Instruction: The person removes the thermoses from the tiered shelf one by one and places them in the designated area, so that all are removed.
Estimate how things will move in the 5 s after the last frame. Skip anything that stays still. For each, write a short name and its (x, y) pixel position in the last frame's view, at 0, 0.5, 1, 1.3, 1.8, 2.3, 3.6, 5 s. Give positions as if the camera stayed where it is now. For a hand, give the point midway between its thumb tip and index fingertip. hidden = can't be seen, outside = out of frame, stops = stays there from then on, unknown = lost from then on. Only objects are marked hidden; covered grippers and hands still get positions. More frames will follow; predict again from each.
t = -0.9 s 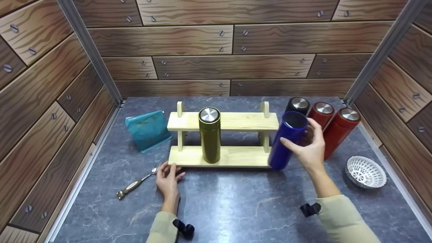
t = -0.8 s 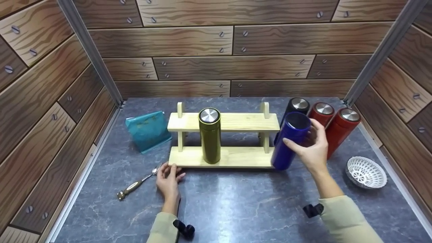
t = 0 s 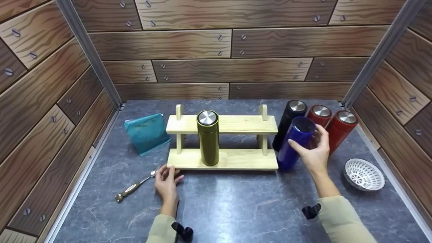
right hand: (305, 136) (301, 138) (303, 140) (309, 144) (312, 150) (296, 153) (247, 140) (216, 129)

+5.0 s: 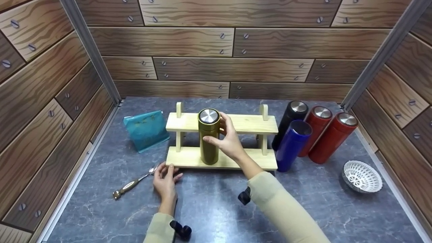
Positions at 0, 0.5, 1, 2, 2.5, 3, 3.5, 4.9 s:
olive-gold thermos: (209, 137) (210, 138) (219, 140) (250, 152) (270, 156) (287, 163) (309, 164) (316, 154)
right hand: (217, 128) (216, 129) (225, 132) (258, 143) (280, 147) (298, 153) (322, 154) (329, 147)

